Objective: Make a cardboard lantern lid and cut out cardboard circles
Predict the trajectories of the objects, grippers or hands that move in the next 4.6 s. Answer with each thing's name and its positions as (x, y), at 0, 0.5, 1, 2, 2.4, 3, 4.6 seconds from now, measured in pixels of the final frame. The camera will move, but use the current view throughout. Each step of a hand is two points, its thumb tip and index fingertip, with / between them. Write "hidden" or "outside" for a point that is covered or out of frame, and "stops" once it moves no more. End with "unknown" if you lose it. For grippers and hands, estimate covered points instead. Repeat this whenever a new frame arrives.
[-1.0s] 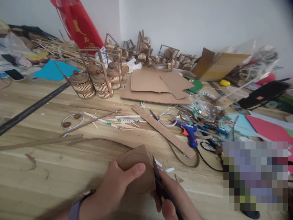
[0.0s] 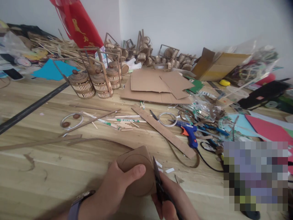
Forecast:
right hand: (167, 204)/(141, 186) (166, 205)/(140, 189) (164, 205)/(144, 191) (162, 201)/(146, 195) (161, 199)/(148, 197) (162, 199)/(149, 198) (164, 199)/(153, 199)

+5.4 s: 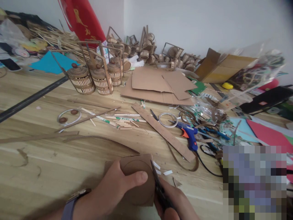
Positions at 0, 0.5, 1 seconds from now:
right hand: (166, 212)/(148, 200) (157, 205)/(146, 201) (161, 206)/(147, 203)

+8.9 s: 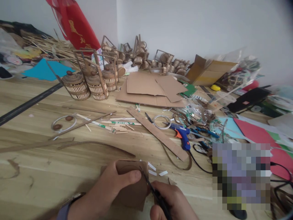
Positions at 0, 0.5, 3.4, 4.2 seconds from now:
left hand: (140, 173)/(141, 165) (140, 172)/(141, 167) (144, 179)/(148, 184) (144, 178)/(145, 174)
right hand: (148, 212)/(142, 203) (151, 213)/(144, 205) (155, 208)/(149, 211) (154, 214)/(148, 208)

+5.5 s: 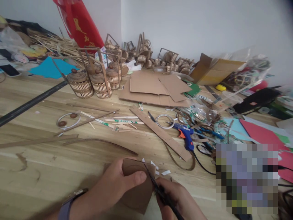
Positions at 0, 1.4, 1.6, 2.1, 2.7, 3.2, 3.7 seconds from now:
left hand: (149, 176)/(151, 173) (146, 176)/(151, 171) (144, 176)/(149, 169) (146, 176)/(152, 173) (148, 178)/(150, 179) (149, 177)/(151, 183) (148, 179)/(151, 172)

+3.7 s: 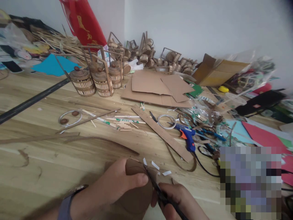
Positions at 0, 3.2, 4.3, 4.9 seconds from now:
brown cardboard piece with traced circle: (134, 188) (136, 188) (143, 190) (139, 182)
black scissors: (162, 196) hidden (181, 181) (186, 176)
left hand: (149, 179)/(153, 172) (152, 179)/(158, 176) (155, 183)/(157, 176) (151, 180)/(150, 171)

